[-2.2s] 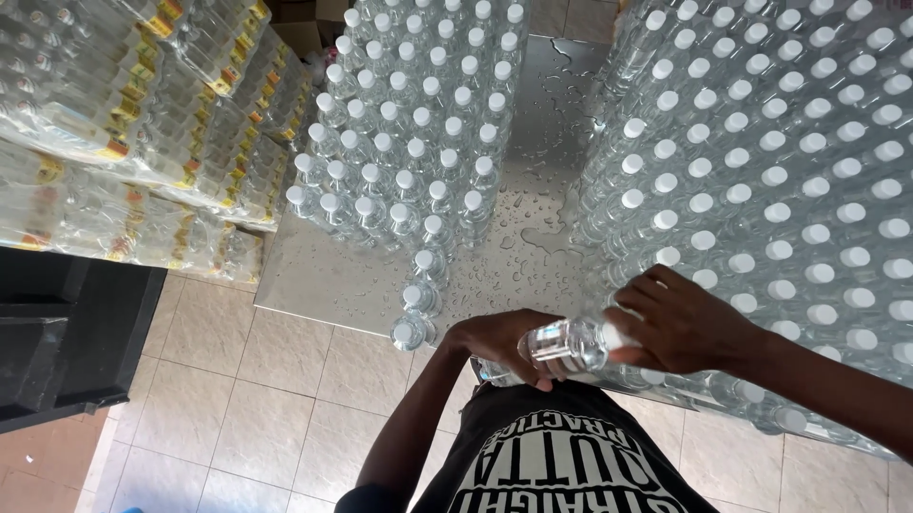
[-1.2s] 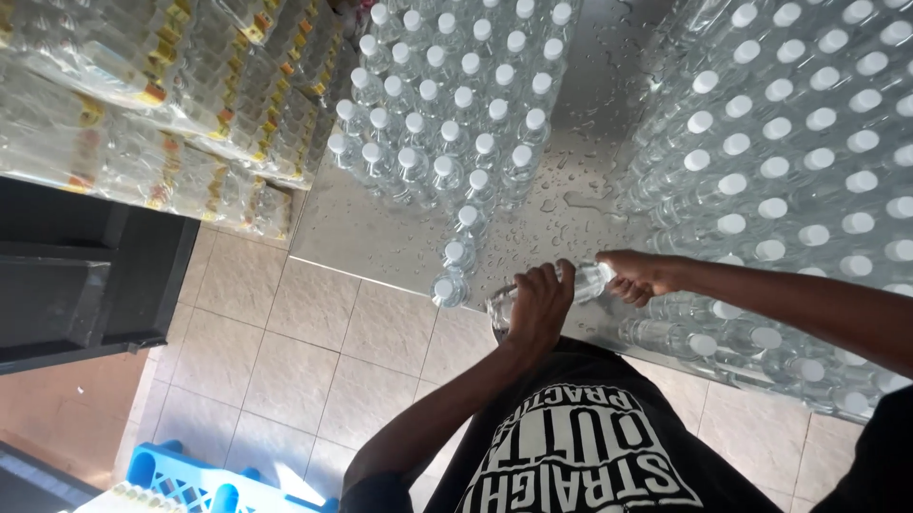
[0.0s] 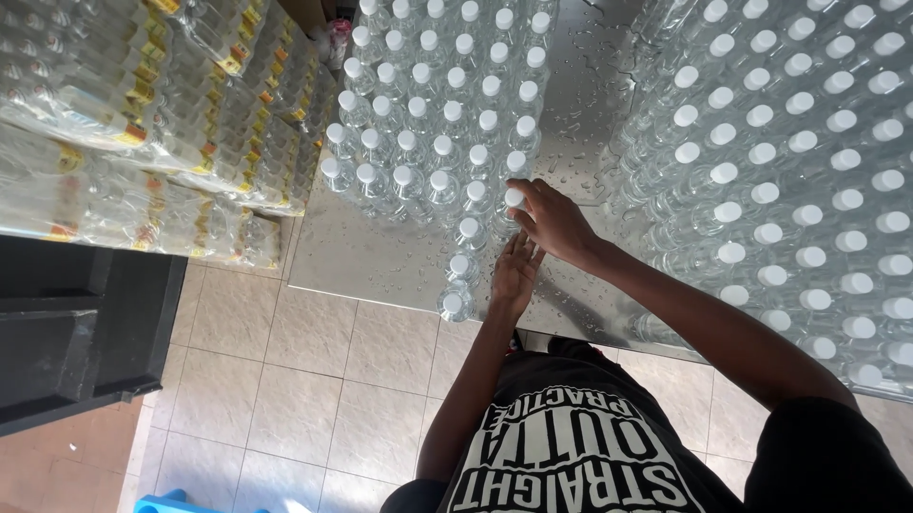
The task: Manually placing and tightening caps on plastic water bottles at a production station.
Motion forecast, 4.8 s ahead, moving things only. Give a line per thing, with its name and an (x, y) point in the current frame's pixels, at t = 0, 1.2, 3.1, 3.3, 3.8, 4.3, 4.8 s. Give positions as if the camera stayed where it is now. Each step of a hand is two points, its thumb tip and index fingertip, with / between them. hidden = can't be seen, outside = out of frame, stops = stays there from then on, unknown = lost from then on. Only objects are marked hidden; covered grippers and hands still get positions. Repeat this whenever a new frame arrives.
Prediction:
clear water bottle with white cap: hidden hidden outside outside outside (650, 41) (642, 222)
right hand: (516, 213)/(511, 183) (720, 174)/(717, 163) (660, 127)/(670, 103) (661, 125)/(674, 105) outside (644, 48)/(664, 24) (649, 184)/(642, 144)

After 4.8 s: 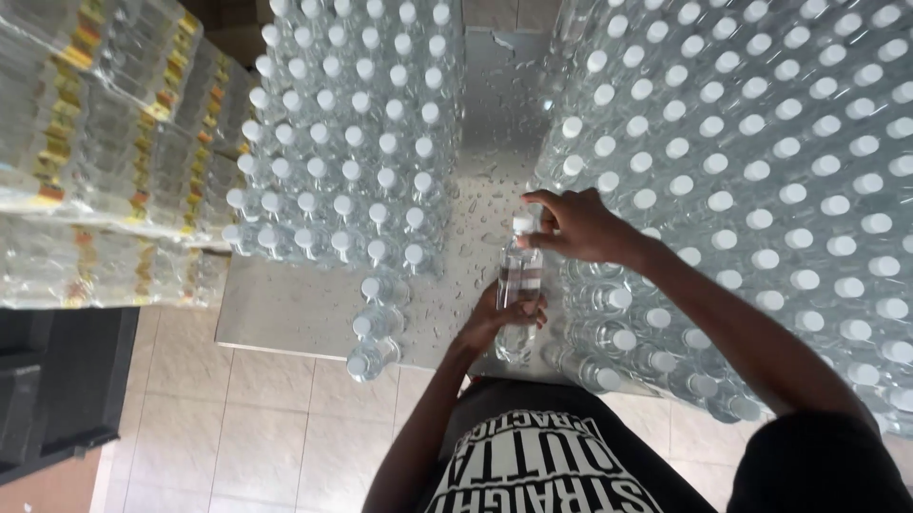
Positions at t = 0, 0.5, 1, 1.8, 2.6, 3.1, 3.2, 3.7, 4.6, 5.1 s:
clear water bottle with white cap: (519, 288) (509, 295) (518, 313) (528, 366) (505, 456) (486, 327) (485, 320) (443, 323) (415, 296) (415, 296)
left hand: (534, 312)/(535, 282) (527, 300)/(524, 285) (532, 347)/(533, 299) (522, 398)/(542, 349) (488, 465)/(538, 461) (500, 352)/(469, 312) (491, 347)/(466, 307) (474, 319)/(426, 300) (463, 335)/(463, 320) (486, 325)/(490, 317)
right hand: (528, 248)/(524, 206) (581, 245)/(576, 220) (553, 275)/(553, 256) (582, 357)/(607, 354) (555, 467)/(561, 440) (493, 270)/(529, 286) (493, 270)/(525, 287) (442, 302)/(445, 288) (524, 144)/(525, 142) (562, 3)/outside

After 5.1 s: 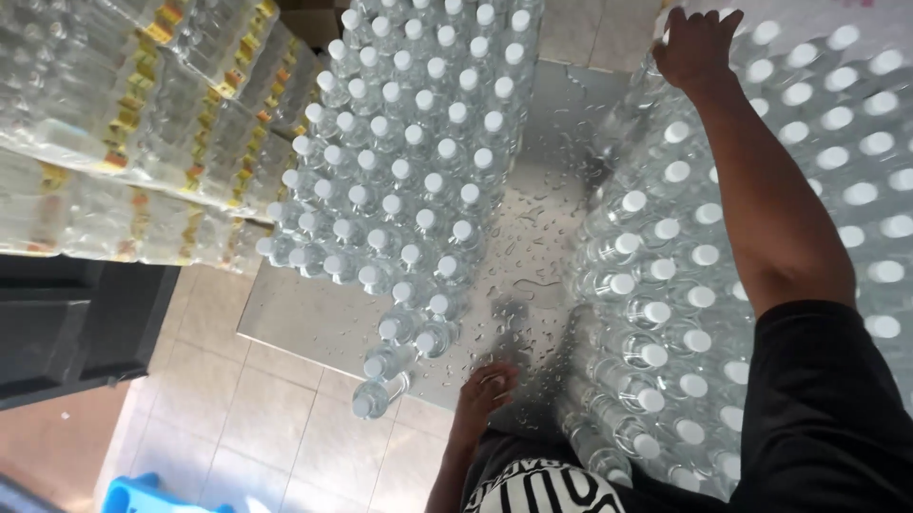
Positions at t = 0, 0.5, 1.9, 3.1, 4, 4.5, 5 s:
clear water bottle with white cap: (655, 60) (538, 264) (517, 422) (534, 434) (500, 499) (489, 494) (493, 417)
left hand: (500, 378)/(507, 367) (541, 367)/(502, 299) (534, 454)/(534, 385) (517, 458)/(534, 388) (473, 509)/(512, 484) (473, 499)/(513, 483) (509, 446)/(494, 391)
right hand: (647, 44)/(674, 27) (561, 255)/(564, 230) (573, 390)/(563, 358) (580, 425)/(591, 408) outside/(561, 470) (550, 491)/(552, 448) (524, 347)/(558, 375)

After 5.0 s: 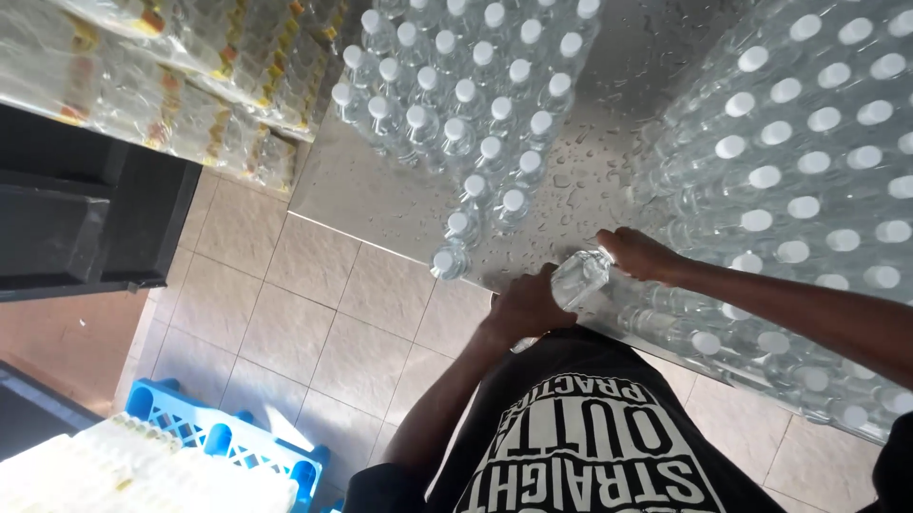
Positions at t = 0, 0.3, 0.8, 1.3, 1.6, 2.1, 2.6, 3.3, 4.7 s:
clear water bottle with white cap: (565, 289) (548, 288) (506, 265) (491, 244) stops
clear water bottle with white cap: hidden hidden hidden hidden (693, 163) (646, 191) (630, 243) (598, 228) (625, 271)
left hand: (578, 318)/(559, 272) (544, 298)/(553, 256) (524, 297)/(492, 269) (504, 281)/(486, 262) (528, 289)/(532, 273) (574, 266)/(579, 256) (638, 288)/(618, 211) (623, 236)/(598, 219) (613, 297)/(630, 235)
right hand: (591, 234)/(624, 262) (583, 243)/(613, 280) (508, 259)/(512, 243) (527, 243)/(517, 210) (723, 134)/(738, 122) (660, 181)/(672, 160) (653, 231)/(659, 190) (741, 267)/(739, 247) (673, 241)/(708, 275)

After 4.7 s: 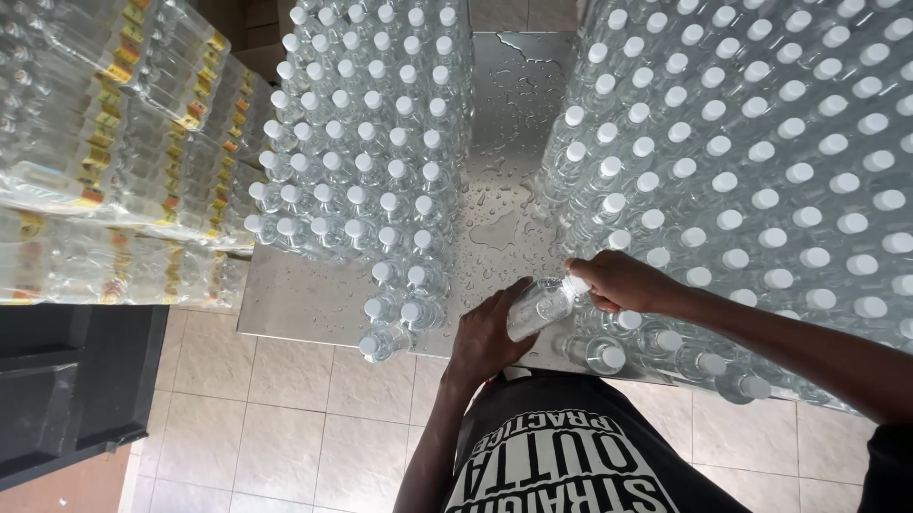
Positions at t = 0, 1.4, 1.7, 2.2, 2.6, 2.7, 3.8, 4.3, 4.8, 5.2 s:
clear water bottle with white cap: (535, 311) (509, 367) (511, 369) (528, 282) (512, 290) (504, 299) (424, 347) stops
clear water bottle with white cap: (559, 143) (559, 143) (559, 143) (559, 143) (559, 143) (559, 143) (559, 143) (559, 143) (559, 141) (534, 133)
left hand: (535, 336)/(531, 277) (486, 395)/(532, 381) (484, 398)/(521, 392) (528, 316)/(512, 267) (523, 312)/(493, 266) (523, 320)/(487, 276) (455, 347)/(388, 350) (456, 363)/(388, 360) (512, 346)/(516, 329) (520, 277)/(519, 256)
right hand: (570, 273)/(608, 295) (545, 389)/(547, 333) (552, 385)/(561, 339) (552, 243)/(565, 246) (524, 257)/(522, 253) (522, 282)/(518, 269) (434, 360)/(411, 338) (481, 256)/(462, 234) (560, 122)/(578, 109) (531, 144)/(535, 124)

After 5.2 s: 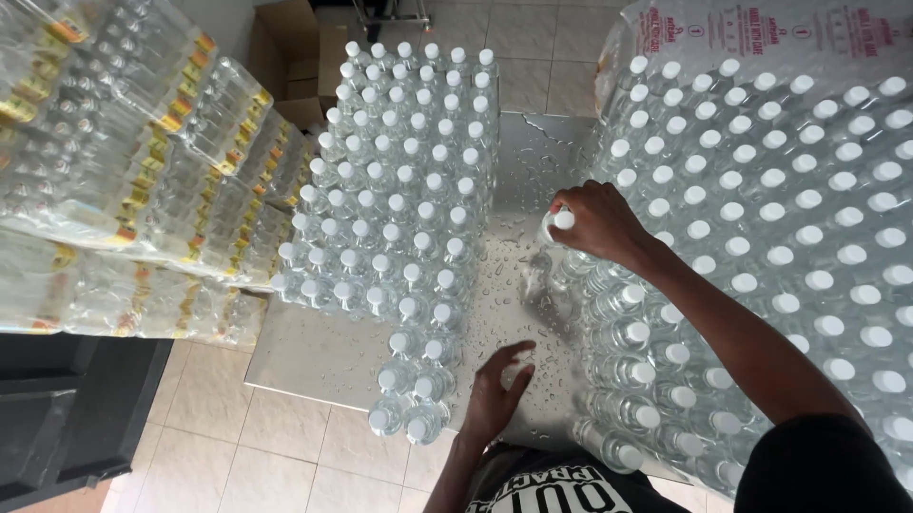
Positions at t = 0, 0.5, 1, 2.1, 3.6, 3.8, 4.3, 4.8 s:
clear water bottle with white cap: (553, 232) (538, 351) (530, 359) (566, 397) (534, 459) (531, 418) (531, 342) (538, 142)
left hand: (532, 367)/(531, 344) (554, 358)/(547, 330) (552, 356)/(539, 347) (567, 436)/(564, 365) (508, 484)/(551, 471) (549, 441)/(533, 378) (534, 367)/(507, 316) (534, 394)/(502, 339)
right hand: (549, 235)/(553, 216) (547, 295)/(546, 262) (625, 333)/(615, 307) (595, 351)/(632, 386) (562, 424)/(562, 399) (562, 336)/(593, 353) (541, 301)/(540, 308) (527, 127)/(535, 114)

